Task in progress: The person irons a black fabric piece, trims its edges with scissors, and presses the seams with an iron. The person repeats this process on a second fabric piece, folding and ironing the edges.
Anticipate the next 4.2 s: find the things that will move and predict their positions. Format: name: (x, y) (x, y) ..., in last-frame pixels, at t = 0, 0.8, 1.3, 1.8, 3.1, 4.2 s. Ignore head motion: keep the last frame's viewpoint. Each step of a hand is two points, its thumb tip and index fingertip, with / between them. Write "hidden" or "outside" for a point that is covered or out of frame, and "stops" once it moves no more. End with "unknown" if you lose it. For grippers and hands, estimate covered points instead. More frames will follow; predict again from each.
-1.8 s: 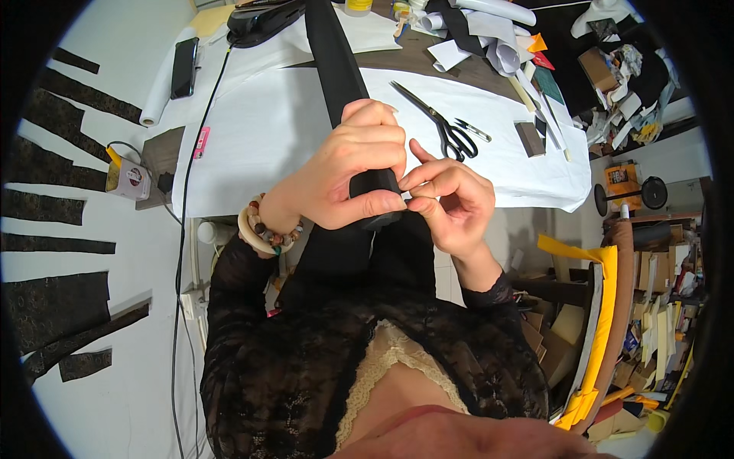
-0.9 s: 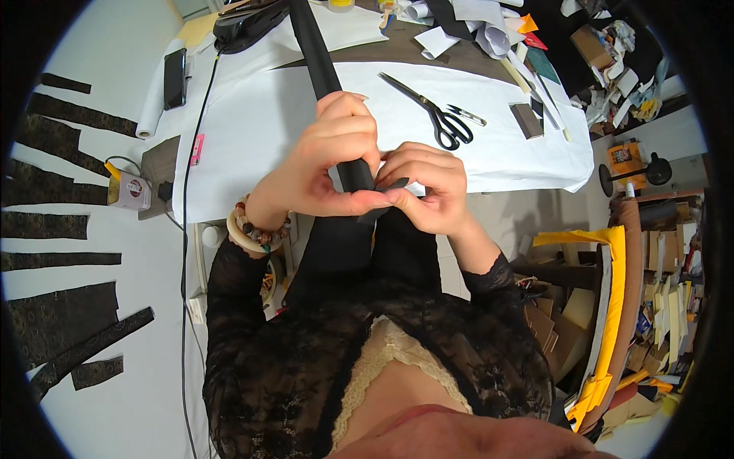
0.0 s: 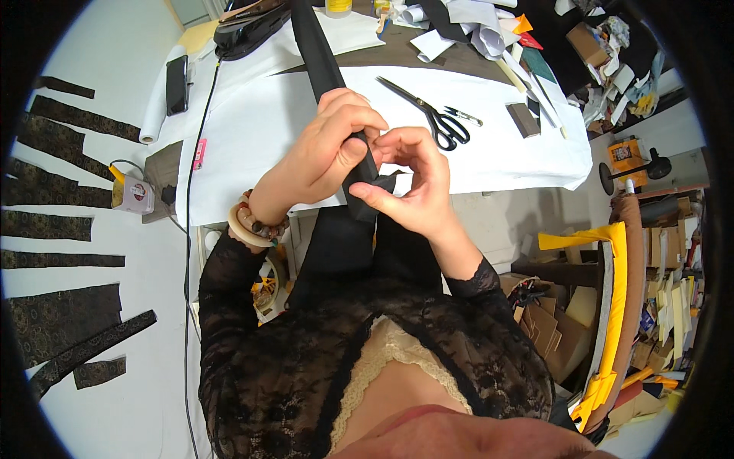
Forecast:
black fabric-covered board: (329, 80) (342, 124) (179, 118) (169, 101) (265, 75) (340, 131)
black and copper cordless iron: (248, 10) (248, 10) outside outside (517, 200) (590, 229)
left hand: (372, 144)/(383, 127) (339, 212)/(343, 182) (236, 175)/(215, 157) (237, 164)/(215, 146) (304, 162)/(279, 117) (340, 199)/(336, 169)
right hand: (353, 191)/(382, 141) (479, 166)/(465, 156) outside outside (512, 157)/(489, 151) (558, 213)/(566, 200)

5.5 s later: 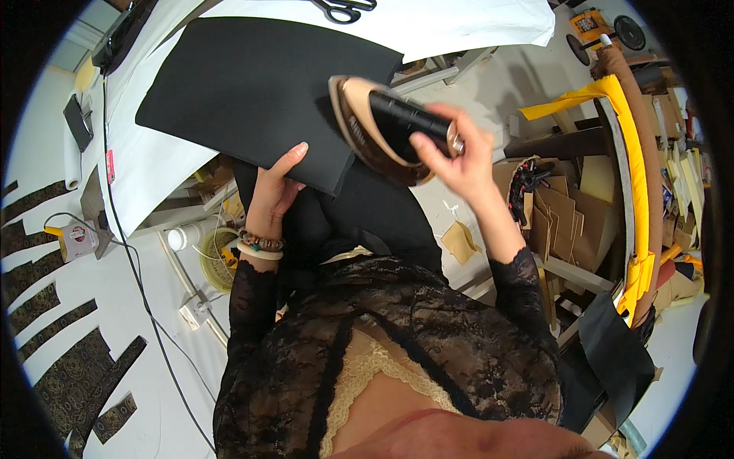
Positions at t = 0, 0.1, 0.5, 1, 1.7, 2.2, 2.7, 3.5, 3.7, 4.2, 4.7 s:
black fabric-covered board: (270, 98) (271, 97) (271, 95) (274, 85) (273, 66) (276, 69) (285, 66) (331, 61) (327, 60) (323, 57) (318, 57)
black and copper cordless iron: (388, 129) (379, 141) (374, 150) (410, 121) (426, 118) (470, 135) (467, 133) (443, 112) (442, 112) (447, 98) (447, 109)
left hand: (303, 148)/(300, 130) (305, 146)/(302, 127) (312, 141)/(309, 123) (313, 120)/(330, 131) (366, 103)/(386, 54) (354, 83)/(366, 41) (359, 68)/(365, 29) (373, 63)/(385, 19) (371, 65)/(385, 19) (362, 65)/(390, 19) (362, 67)/(388, 19)
right hand: (414, 137)/(430, 107) (406, 155)/(420, 124) (400, 172)/(416, 136) (444, 134)/(458, 110) (478, 87)/(461, 100) (525, 125)/(507, 133) (519, 122)/(502, 131) (483, 89)/(471, 99) (478, 90)/(464, 100) (483, 76)/(476, 89) (481, 88)/(473, 100)

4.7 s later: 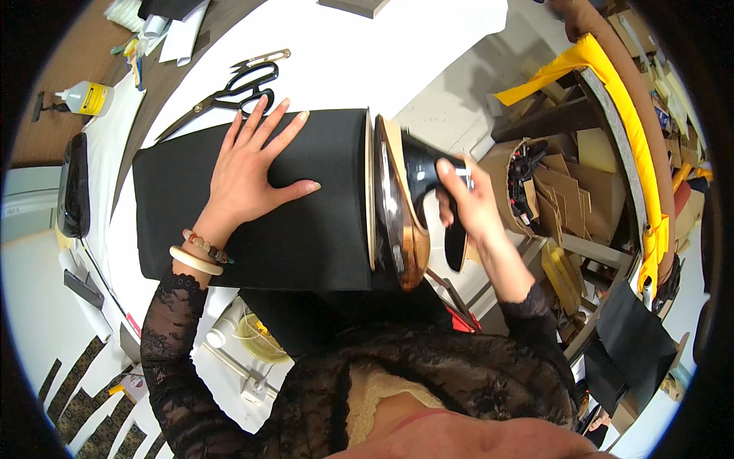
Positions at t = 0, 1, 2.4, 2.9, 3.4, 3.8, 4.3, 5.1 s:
black fabric-covered board: (255, 204) (248, 183) (256, 197) (253, 197) (257, 194) (255, 190) (245, 194) (117, 340)
black and copper cordless iron: (408, 201) (397, 187) (401, 199) (400, 205) (401, 199) (400, 247) (484, 110) (40, 195)
left hand: (305, 185)/(305, 115) (281, 262)/(321, 210) (317, 213)/(331, 139) (318, 218)/(333, 141) (325, 209)/(334, 132) (326, 198)/(331, 133) (297, 278)/(300, 280) (207, 357)/(189, 346)
right hand: (441, 163)/(436, 171) (444, 157)/(435, 171) (439, 159)/(425, 173) (439, 164)/(425, 178) (438, 159)/(427, 176) (441, 207)/(428, 222) (568, 138)/(554, 111) (30, 175)/(18, 189)

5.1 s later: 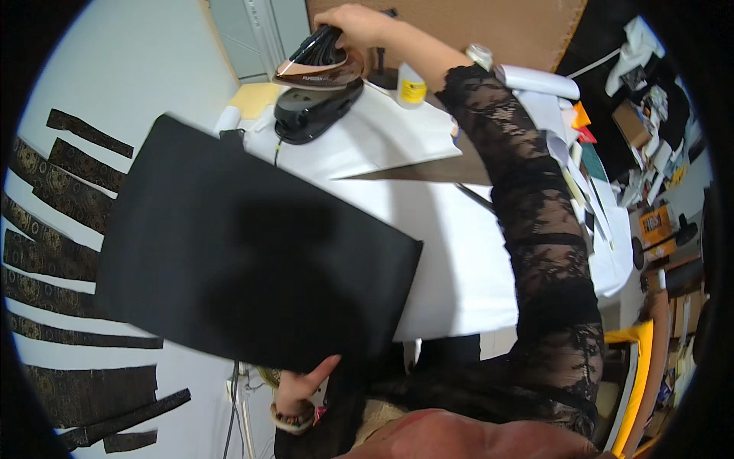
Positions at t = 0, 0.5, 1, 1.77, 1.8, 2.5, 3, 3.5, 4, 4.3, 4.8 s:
black fabric-covered board: (252, 252) (216, 265) (164, 201) (237, 399) (233, 401) (248, 390) (255, 387) (257, 386) (260, 387) (261, 387) (253, 383)
black and copper cordless iron: (321, 63) (321, 76) (329, 78) stops
large black tailor scissors: (478, 199) (478, 199) (478, 199) (502, 220) (497, 225) (461, 348) (460, 345) (455, 341) (455, 339) (454, 339) (458, 344)
left hand: (338, 361)/(325, 337) (283, 355)/(260, 328) (201, 297)/(198, 278) (207, 361)/(206, 360) (204, 367)/(201, 361) (188, 380)/(194, 378) (195, 384)/(197, 380) (196, 378)/(200, 380) (195, 381)/(204, 383) (196, 381)/(205, 382) (206, 385)/(212, 388)
right hand: (342, 41)/(322, 26) (314, 56)/(293, 47) (296, 226)/(288, 176) (513, 255)/(522, 243) (510, 262)/(519, 250) (464, 405)/(467, 377) (463, 399)/(465, 374) (463, 398)/(460, 374) (462, 396)/(460, 373) (461, 396)/(460, 373) (471, 400)/(462, 376)

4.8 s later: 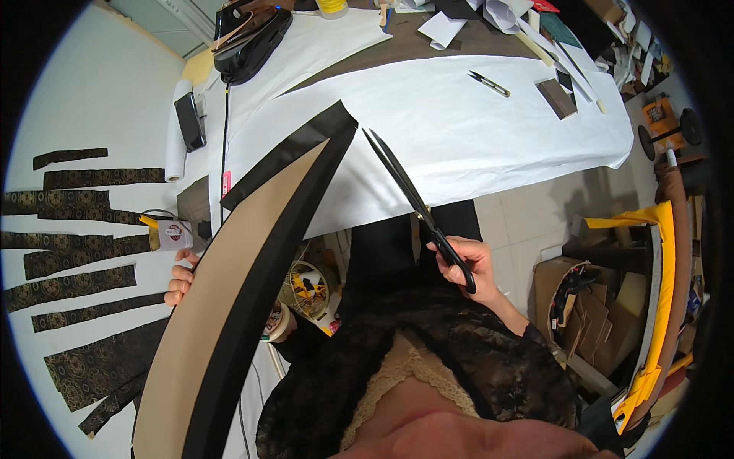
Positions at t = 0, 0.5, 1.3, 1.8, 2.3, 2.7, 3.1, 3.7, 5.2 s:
black fabric-covered board: (224, 287) (222, 285) (224, 284) (223, 285) (222, 284) (222, 283) (222, 283) (225, 284) (238, 299)
large black tailor scissors: (423, 212) (417, 210) (414, 206) (414, 205) (413, 205) (414, 204) (418, 204) (418, 203) (427, 196)
left hand: (182, 296)/(189, 299) (183, 291)/(191, 295) (181, 293)/(194, 298) (178, 292)/(193, 298) (172, 303)/(195, 300) (174, 310)/(198, 297) (175, 314)/(197, 296) (173, 305)/(200, 298) (185, 288)/(192, 292)
right hand: (445, 271)/(431, 244) (434, 270)/(426, 242) (431, 265)/(425, 238) (430, 266)/(425, 238) (430, 266)/(425, 238) (428, 265)/(425, 239) (431, 264)/(429, 235) (431, 264)/(427, 235) (457, 255)/(445, 225)

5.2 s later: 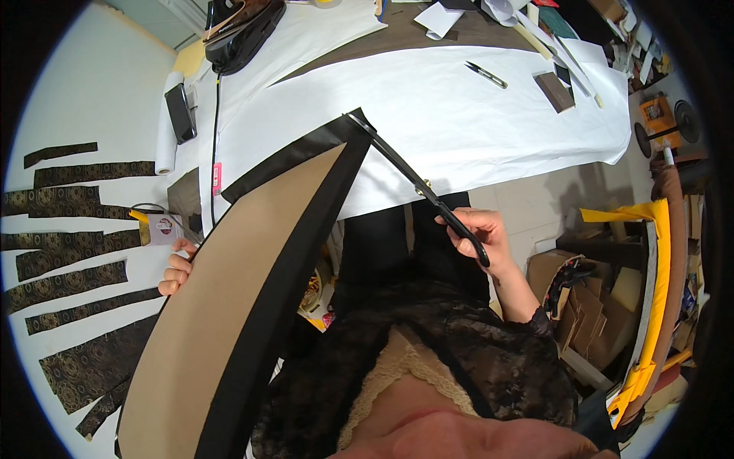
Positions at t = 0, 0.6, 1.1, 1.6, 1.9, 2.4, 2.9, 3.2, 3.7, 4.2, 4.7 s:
black fabric-covered board: (229, 293) (234, 309) (235, 308) (231, 307) (206, 330) (158, 285) (213, 371) (194, 369) (197, 373) (189, 363) (197, 368)
large black tailor scissors: (423, 187) (431, 191) (429, 189) (428, 188) (433, 175) (421, 159) (453, 182) (451, 202) (431, 202) (419, 206) (463, 176)
small black fabric scrap: hidden hidden hidden (370, 135) (390, 120) (372, 104) (389, 132) (354, 186) (331, 194) (309, 204) (250, 211)
left hand: (176, 282)/(183, 286) (172, 292)/(177, 291) (172, 295)/(177, 290) (170, 297)/(178, 291) (152, 258)/(156, 250) (167, 168)/(185, 179) (193, 288)/(262, 278) (276, 221)/(290, 172) (292, 216)/(296, 187) (279, 206)/(289, 198) (217, 217)/(218, 200)
right hand: (453, 248)/(441, 217) (464, 248)/(451, 216) (461, 246)/(453, 214) (456, 242)/(450, 215) (452, 234)/(448, 208) (443, 219)/(441, 194) (468, 245)/(480, 205) (483, 252)/(506, 208) (487, 259)/(502, 209) (478, 268)/(500, 214) (488, 241)/(492, 207)

